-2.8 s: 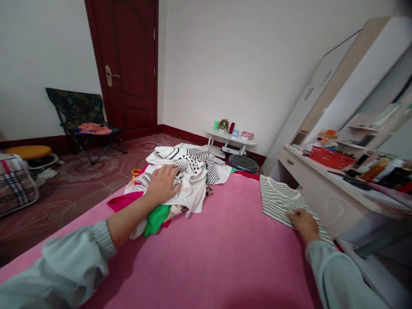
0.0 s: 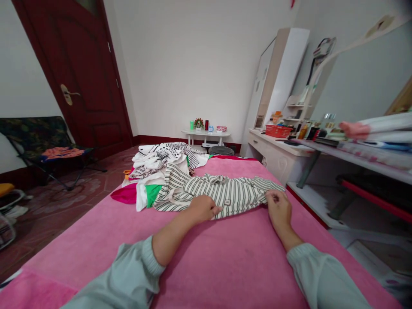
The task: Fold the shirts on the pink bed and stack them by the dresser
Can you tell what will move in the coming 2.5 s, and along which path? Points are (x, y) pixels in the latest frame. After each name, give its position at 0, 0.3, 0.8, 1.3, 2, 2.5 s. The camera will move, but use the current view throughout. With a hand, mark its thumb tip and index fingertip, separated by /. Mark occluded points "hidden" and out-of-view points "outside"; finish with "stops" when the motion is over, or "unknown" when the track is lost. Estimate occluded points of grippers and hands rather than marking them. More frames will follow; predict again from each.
cream shirt with green stripes: (219, 192) (212, 206) (223, 211) (235, 193) (239, 189) (241, 186)
left hand: (221, 207)/(210, 215) (241, 252)/(240, 253) (188, 170)/(189, 170) (190, 177)/(196, 169) (197, 191)/(189, 192) unknown
right hand: (269, 194)/(267, 194) (250, 184)/(249, 178) (212, 195)/(212, 195) (236, 179)/(245, 170) unknown

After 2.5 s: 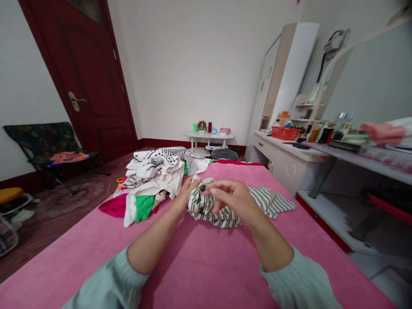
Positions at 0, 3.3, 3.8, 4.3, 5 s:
cream shirt with green stripes: (238, 206) (219, 235) (214, 240) (222, 233) (221, 235)

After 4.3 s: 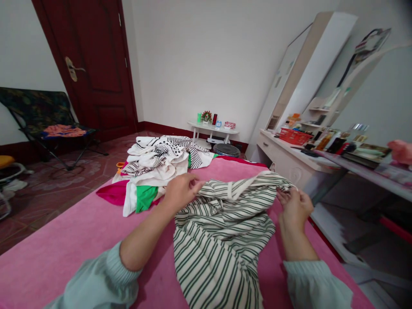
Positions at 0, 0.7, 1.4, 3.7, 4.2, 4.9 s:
cream shirt with green stripes: (224, 233) (222, 234) (225, 223) (225, 242) (232, 224) (231, 220)
left hand: (203, 183)/(199, 181) (200, 195)/(201, 194) (192, 177)/(193, 168) unknown
right hand: (289, 185)/(291, 188) (261, 187)/(266, 184) (259, 186)/(275, 176) (338, 279)/(353, 288) unknown

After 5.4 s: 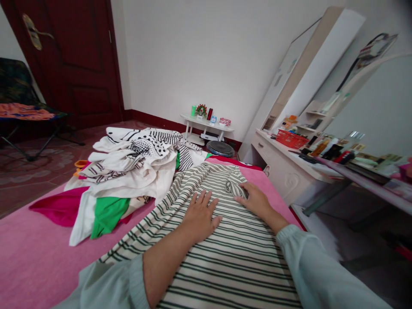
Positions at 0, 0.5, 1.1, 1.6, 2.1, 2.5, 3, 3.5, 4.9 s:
cream shirt with green stripes: (219, 233) (222, 233) (216, 234) (213, 231) (220, 242) (223, 244) (224, 248) (203, 220) (215, 218)
right hand: (237, 195)/(239, 185) (276, 184)/(283, 178) (234, 194)/(238, 186) (235, 194)/(238, 187) (244, 193)/(244, 187) (224, 205)/(226, 184) (238, 198)/(240, 199) (230, 154)/(231, 149) (238, 183)/(242, 178)

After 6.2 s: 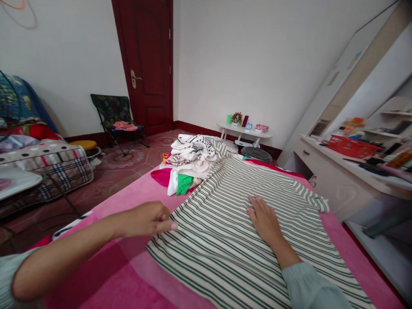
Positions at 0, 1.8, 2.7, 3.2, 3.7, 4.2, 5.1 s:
cream shirt with green stripes: (248, 219) (267, 214) (271, 219) (268, 231) (275, 236) (273, 235) (273, 232)
right hand: (249, 208)/(250, 198) (253, 170)/(255, 167) (247, 173)/(249, 169) (259, 211)/(245, 200) (264, 281)/(249, 272) (277, 306)/outside (277, 301)/(260, 270)

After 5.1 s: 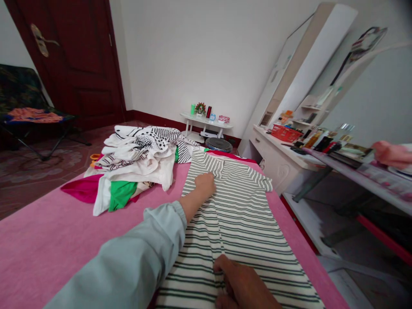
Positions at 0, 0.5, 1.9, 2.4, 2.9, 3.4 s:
cream shirt with green stripes: (232, 219) (232, 217) (225, 202) (223, 203) (224, 209) (225, 215)
left hand: (214, 183)/(210, 179) (215, 180)/(214, 178) (206, 185)/(202, 175) (206, 186)/(202, 176) unknown
right hand: (228, 306)/(213, 274) (213, 286)/(208, 257) (225, 166)/(224, 164) (201, 165)/(204, 159) unknown

